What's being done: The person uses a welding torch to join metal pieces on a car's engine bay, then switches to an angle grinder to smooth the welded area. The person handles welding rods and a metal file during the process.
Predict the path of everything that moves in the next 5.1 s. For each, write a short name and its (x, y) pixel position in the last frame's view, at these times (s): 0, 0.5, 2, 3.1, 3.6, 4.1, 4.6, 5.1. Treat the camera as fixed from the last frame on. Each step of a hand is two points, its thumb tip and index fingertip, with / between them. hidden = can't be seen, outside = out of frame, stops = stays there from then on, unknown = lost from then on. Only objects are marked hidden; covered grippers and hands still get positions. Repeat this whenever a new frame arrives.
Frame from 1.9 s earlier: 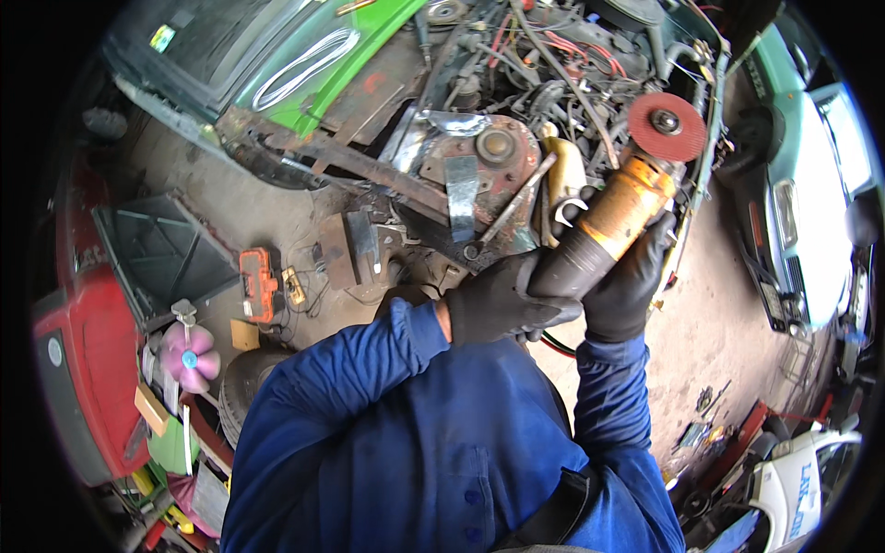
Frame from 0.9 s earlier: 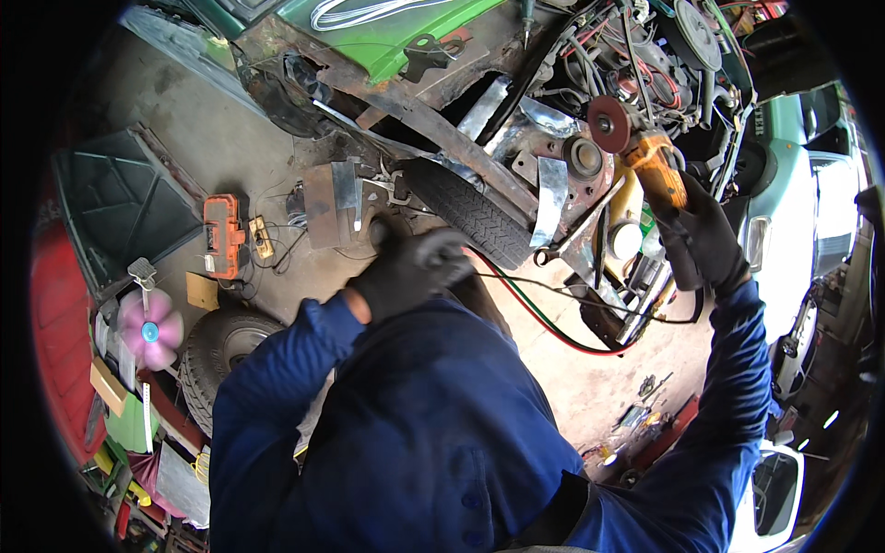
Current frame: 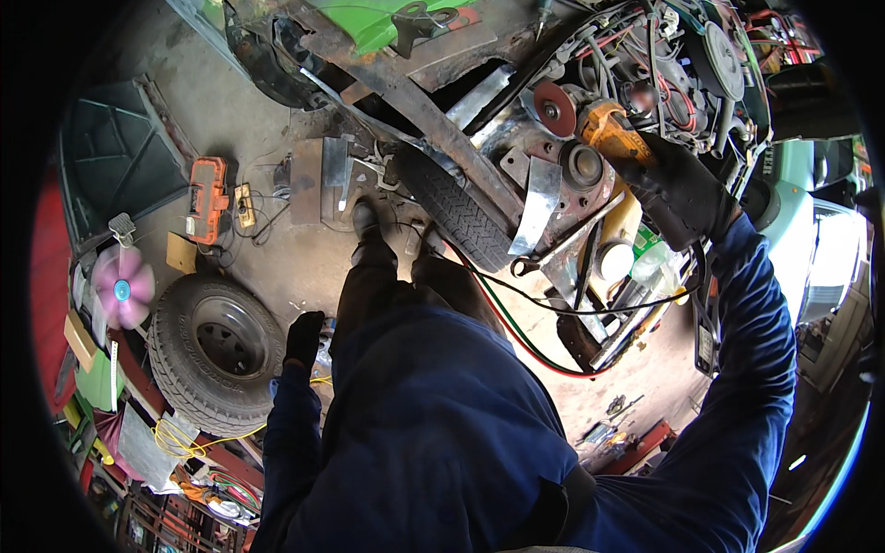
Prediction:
orange angle grinder with red disc: (625, 155) (619, 150) (635, 148) (620, 147) (637, 157) (634, 212) (633, 230) (650, 235)
left hand: (317, 320)/(323, 314) (320, 307)/(324, 307) (329, 308)/(332, 311) (329, 305)/(332, 308) (327, 294)/(331, 295) (427, 252)/(432, 233) (606, 341)/(591, 277) (580, 344)/(588, 280)
right hand: (625, 170)/(618, 146) (619, 166)/(613, 145) (636, 167)/(628, 148) (623, 165)/(612, 140) (638, 186)/(633, 155) (635, 237)/(625, 211) (636, 251)/(639, 238) (666, 262)/(642, 228)

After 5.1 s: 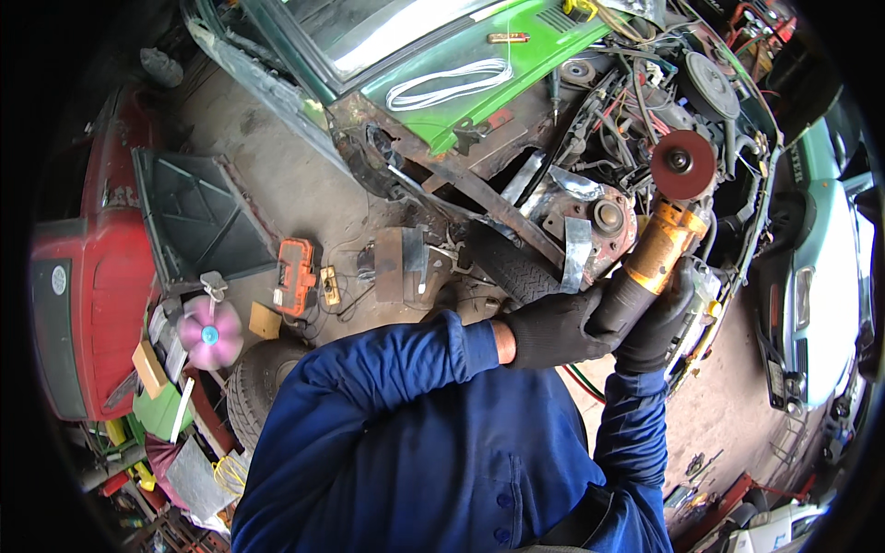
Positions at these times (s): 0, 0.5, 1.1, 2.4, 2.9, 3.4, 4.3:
orange angle grinder with red disc: (657, 252) (632, 251) (495, 75) (442, 60) stops
left hand: (616, 346)/(617, 298) (576, 341)/(573, 300) (454, 143)/(437, 93) (414, 101)/(394, 67) (420, 93)/(398, 50) (426, 81)/(408, 35) (522, 160)/(543, 95)
right hand: (677, 270)/(654, 250) (619, 269)/(631, 259) (574, 251)/(577, 224) (567, 296)/(578, 274) (561, 293)/(572, 271) (573, 318)/(589, 294) (691, 375)/(707, 378)

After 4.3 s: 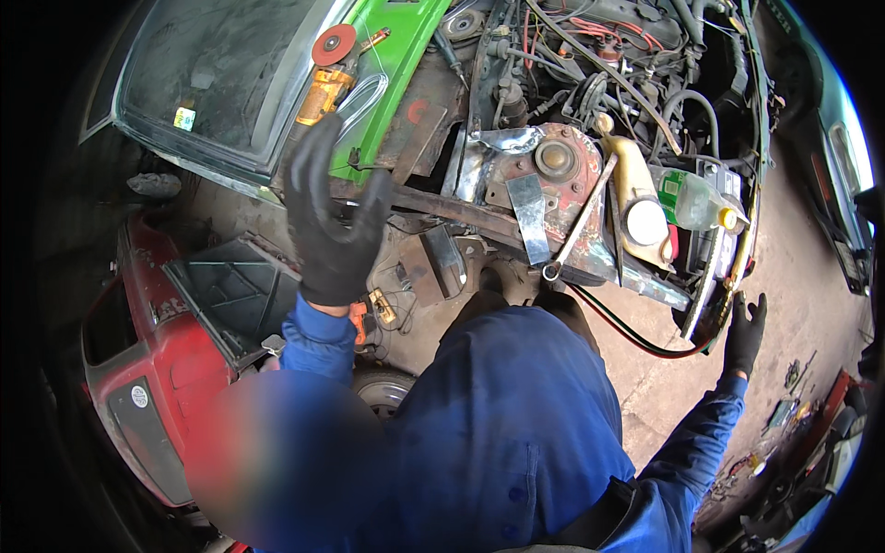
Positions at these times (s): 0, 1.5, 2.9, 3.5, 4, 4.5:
long ring-ended wrench: (582, 217) (582, 217) (480, 207) (480, 205) (476, 212) (475, 197)
left hand: (380, 175)/(338, 120) (467, 229)/(462, 204) (468, 245)/(474, 244) (473, 272)/(490, 238) (486, 274)/(492, 251) (475, 260)/(486, 237)
right hand: (741, 296)/(763, 293) (554, 251)/(596, 214) (481, 237)/(482, 219) (494, 251)/(495, 230) (704, 286)/(725, 276) (709, 288)/(722, 284)

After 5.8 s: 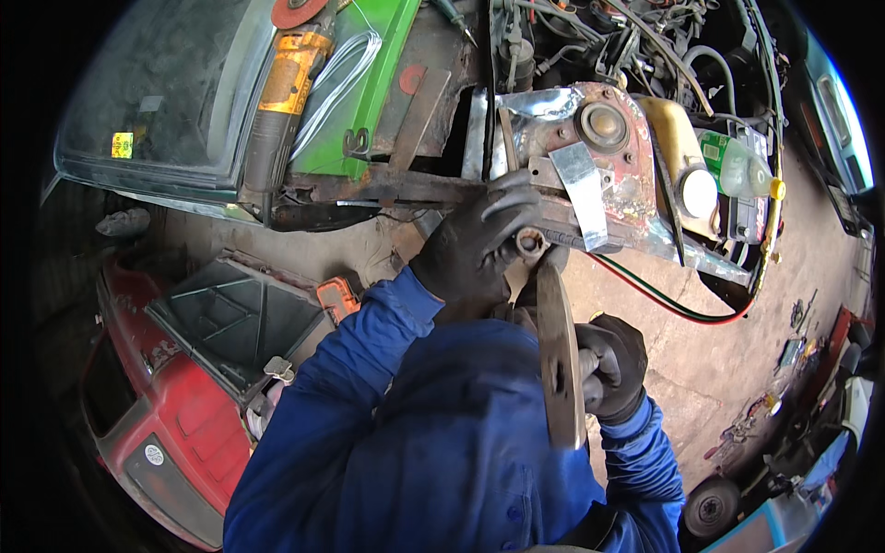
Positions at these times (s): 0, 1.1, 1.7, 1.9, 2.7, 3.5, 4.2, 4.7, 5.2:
long ring-ended wrench: (513, 166) (507, 156) (510, 164) (509, 166) (524, 166) (495, 286) (482, 176) (474, 127) (469, 97)
metal hammer: (574, 362) (545, 317) (539, 333) (550, 323) (668, 289) (647, 188) (650, 185) (667, 205) (666, 213)
left hand: (534, 246)/(538, 207) (502, 231)/(530, 198) (512, 239)/(534, 207) (515, 239)/(532, 210) (577, 253)/(551, 242) (573, 390)/(533, 376) (560, 257)/(546, 245) (474, 112)/(471, 87) (461, 109)/(457, 80)
right hand: (559, 362)/(572, 325) (515, 346)/(543, 288) (524, 354)/(547, 300) (539, 339)/(560, 297) (658, 290)/(653, 275) (664, 223)/(669, 190) (657, 220)/(673, 182) (693, 237)/(717, 209) (766, 294)/(785, 281)

